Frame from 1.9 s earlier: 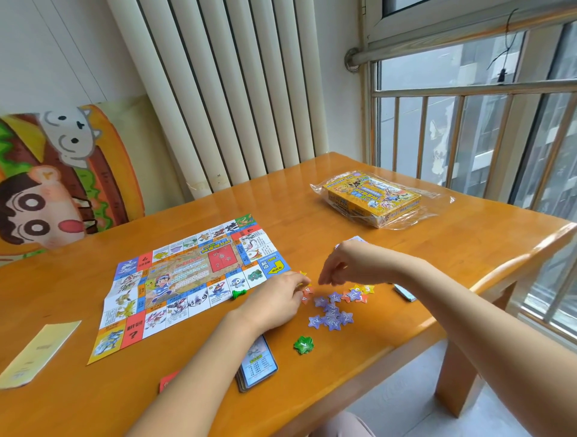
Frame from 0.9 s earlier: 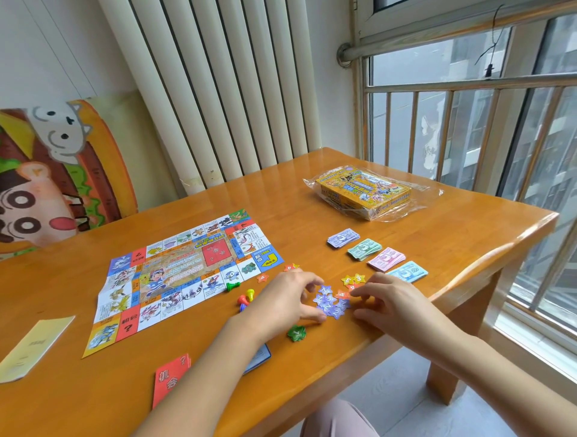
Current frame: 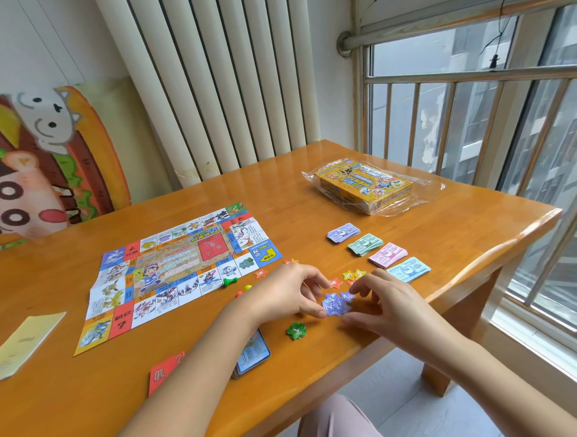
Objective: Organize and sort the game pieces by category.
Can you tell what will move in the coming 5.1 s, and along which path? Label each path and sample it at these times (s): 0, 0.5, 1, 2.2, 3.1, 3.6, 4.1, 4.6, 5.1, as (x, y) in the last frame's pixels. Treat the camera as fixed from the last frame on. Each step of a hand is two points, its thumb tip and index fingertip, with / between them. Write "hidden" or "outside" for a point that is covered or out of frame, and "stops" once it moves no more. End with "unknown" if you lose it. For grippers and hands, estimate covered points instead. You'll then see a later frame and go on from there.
purple star tokens: (337, 304) (326, 307) (331, 308) (325, 313) (320, 315) (308, 319) stops
yellow star tokens: (353, 275) (353, 275) (353, 275) (353, 275) (353, 275) (353, 275) (353, 275) (347, 274) (345, 293)
red star tokens: (338, 283) (338, 283) (338, 283) (338, 283) (338, 283) (338, 283) (338, 283) (328, 277) (321, 273)
left hand: (325, 317)/(331, 289) (317, 314)/(318, 298) (323, 325)/(323, 298) (280, 307)/(296, 303) (309, 329)/(305, 311) (297, 330)/(295, 323) (315, 293)/(320, 283) (361, 308)/(344, 276) (301, 270)/(301, 254)
right hand: (338, 314)/(344, 289) (331, 310)/(329, 287) (345, 296)/(331, 280) (318, 314)/(317, 295) (307, 326)/(302, 305) (303, 325)/(294, 312) (375, 269)/(354, 260) (375, 268)/(340, 269) (353, 273)/(324, 275)

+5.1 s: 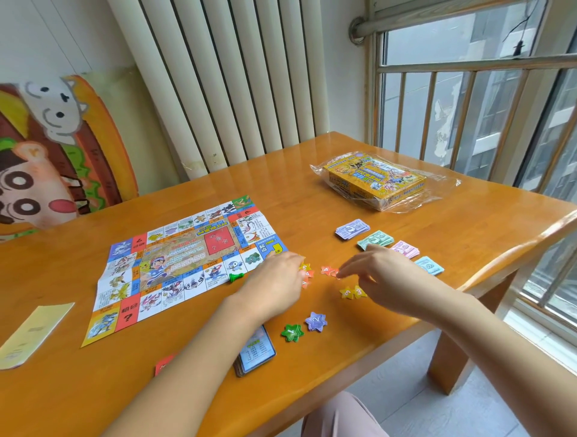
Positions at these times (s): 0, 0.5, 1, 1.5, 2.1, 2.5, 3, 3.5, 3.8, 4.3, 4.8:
yellow star tokens: (352, 292) (352, 292) (352, 292) (352, 292) (352, 292) (352, 292) (353, 289) (356, 295) (353, 292) (347, 300) (348, 303)
left hand: (308, 267)/(308, 250) (285, 284)/(293, 269) (283, 271)/(302, 247) (285, 271)/(305, 250) (266, 295)/(298, 269) (272, 296)/(282, 277) (307, 301)/(313, 287) (338, 301)/(350, 283) (341, 299)/(335, 291) (331, 288)/(340, 289) (305, 289)/(308, 290)
right hand: (361, 272)/(332, 273) (301, 259)/(293, 252) (311, 258)/(301, 244) (311, 261)/(302, 250) (338, 240)/(317, 250) (364, 243)/(333, 253) (381, 254)/(343, 263) (361, 285)/(345, 263) (344, 302)/(355, 277) (350, 302)/(336, 283) (338, 305)/(329, 296)

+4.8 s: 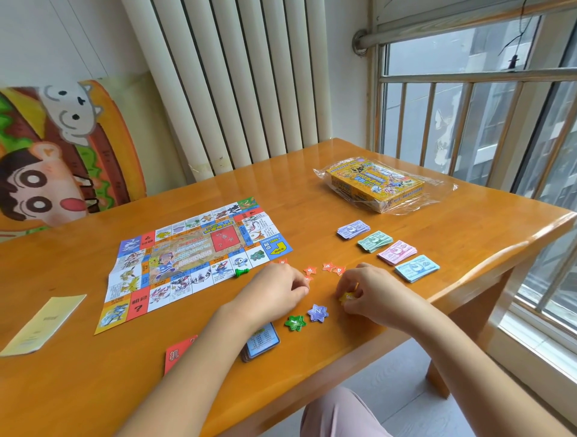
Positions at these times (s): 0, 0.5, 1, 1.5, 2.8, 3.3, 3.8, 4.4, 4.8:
red star tokens: (330, 268) (330, 268) (328, 268) (299, 264) (341, 273) (353, 272) (360, 280) stops
left hand: (308, 283)/(311, 284) (289, 288)/(297, 289) (266, 274)/(271, 258) (279, 275)/(273, 261) (299, 284)/(306, 265) (319, 275)/(332, 267) (316, 287)/(331, 274) stops
right hand: (339, 298)/(331, 290) (334, 299)/(333, 287) (332, 277)/(345, 259) (296, 279)/(300, 256) (327, 271)/(323, 267) (359, 288)/(337, 272) (362, 291)/(348, 279) stops

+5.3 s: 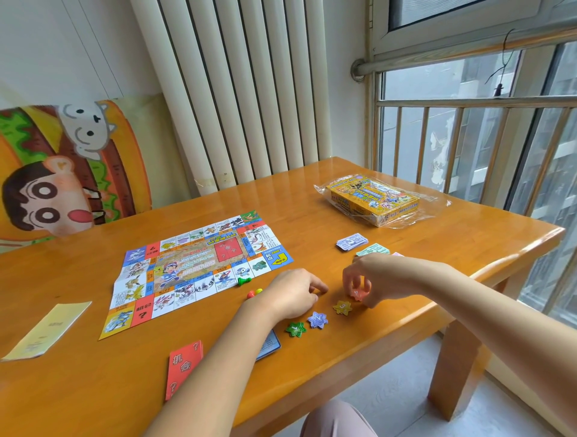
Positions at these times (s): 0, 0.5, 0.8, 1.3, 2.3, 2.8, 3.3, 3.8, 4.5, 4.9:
dark-edged character card deck: (269, 344) (269, 344) (269, 344) (269, 344) (269, 344) (269, 344) (269, 344) (256, 338) (269, 346) (271, 348)
red chance card deck: (183, 368) (183, 368) (183, 368) (183, 368) (183, 368) (183, 368) (183, 374) (190, 379) (200, 380) (204, 377)
left hand: (315, 292)/(330, 284) (315, 293)/(330, 283) (312, 291)/(331, 285) (255, 286)/(265, 286) (230, 305)/(238, 301) (229, 308)/(236, 304) (208, 363)/(205, 338) (213, 386)/(208, 346) (224, 383)/(212, 344) (224, 370)/(210, 344)
right hand: (360, 304)/(344, 292) (364, 303)/(350, 297) (367, 304)/(354, 297) (332, 305)/(316, 293) (325, 328)/(309, 313) (321, 330)/(305, 326) (311, 316)/(302, 312) (270, 348)/(237, 327) (272, 367)/(242, 358) (265, 347)/(236, 337)

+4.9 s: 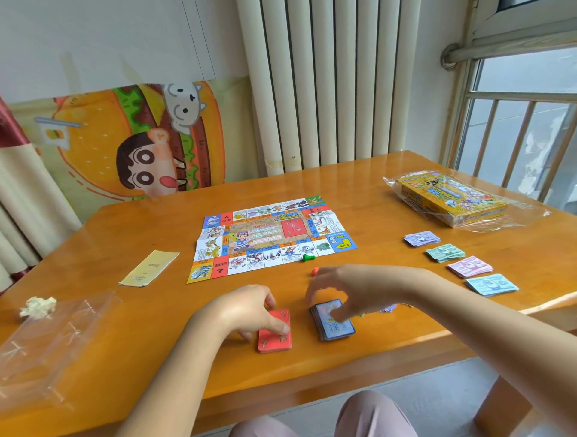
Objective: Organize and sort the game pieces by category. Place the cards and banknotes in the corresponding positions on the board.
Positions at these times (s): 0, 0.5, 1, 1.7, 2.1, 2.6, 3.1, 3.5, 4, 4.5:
dark-edged character card deck: (333, 321) (333, 323) (333, 323) (333, 323) (333, 323) (331, 319) (340, 349) (350, 335) (318, 241) (269, 232)
green pawn: (308, 258) (309, 257) (318, 271) hidden hidden (383, 249) stops
yellow pawn: (326, 272) (326, 272) (327, 271) hidden hidden hidden (387, 269) stops
red pawn: (316, 271) (319, 272) (322, 273) hidden hidden (385, 260) stops
blue pawn: (320, 280) (320, 280) (320, 279) hidden hidden (373, 262) stops
white die: (321, 285) (321, 285) (321, 285) hidden hidden hidden (375, 271) stops
left hand: (291, 329)/(278, 306) (281, 268)/(281, 253) (280, 269)/(279, 256) (286, 271)/(291, 260) (288, 268)/(293, 260) (285, 309)/(283, 285) (281, 326)/(275, 302) (280, 324)/(273, 300) (298, 253)/(315, 260) (262, 218)/(278, 209)
right hand: (331, 317)/(305, 304) (305, 269)/(295, 254) (333, 265)/(301, 272) (345, 282)/(328, 280) (375, 276)/(359, 272) (333, 335)/(304, 282) (326, 374)/(296, 325) (347, 340)/(312, 322) (308, 248)/(291, 218) (259, 239)/(254, 203)

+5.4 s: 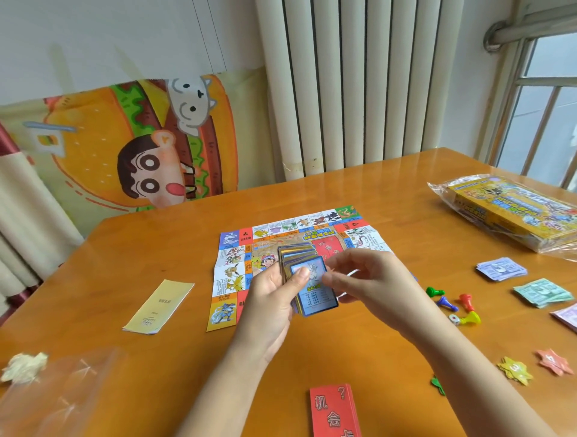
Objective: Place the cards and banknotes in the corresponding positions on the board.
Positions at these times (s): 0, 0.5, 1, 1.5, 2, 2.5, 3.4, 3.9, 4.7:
dark-edged character card deck: (304, 278) (257, 246) (217, 239) (220, 258) (220, 258) (219, 257) (227, 217) (255, 217) (266, 269)
blue character card: (314, 286) (281, 237) (245, 188) (232, 215) (232, 224) (230, 226) (227, 223) stops
yellow character card: hidden hidden (218, 238) (220, 255) (219, 255) (218, 254) (230, 217) (278, 220) (308, 255)
left hand: (309, 270)/(315, 253) (255, 240)/(265, 229) (211, 229)/(219, 226) (212, 247)/(219, 247) (212, 249)/(220, 247) (211, 248)/(219, 248) (227, 210)/(227, 205) (277, 211)/(270, 205) (258, 258)/(276, 253)
right hand: (322, 276)/(323, 273) (282, 241)/(299, 240) (249, 184)/(249, 187) (230, 218)/(238, 211) (229, 225)/(231, 218) (228, 225)/(228, 217) (248, 188)/(243, 199) (286, 203)/(290, 208) (319, 243)/(313, 236)

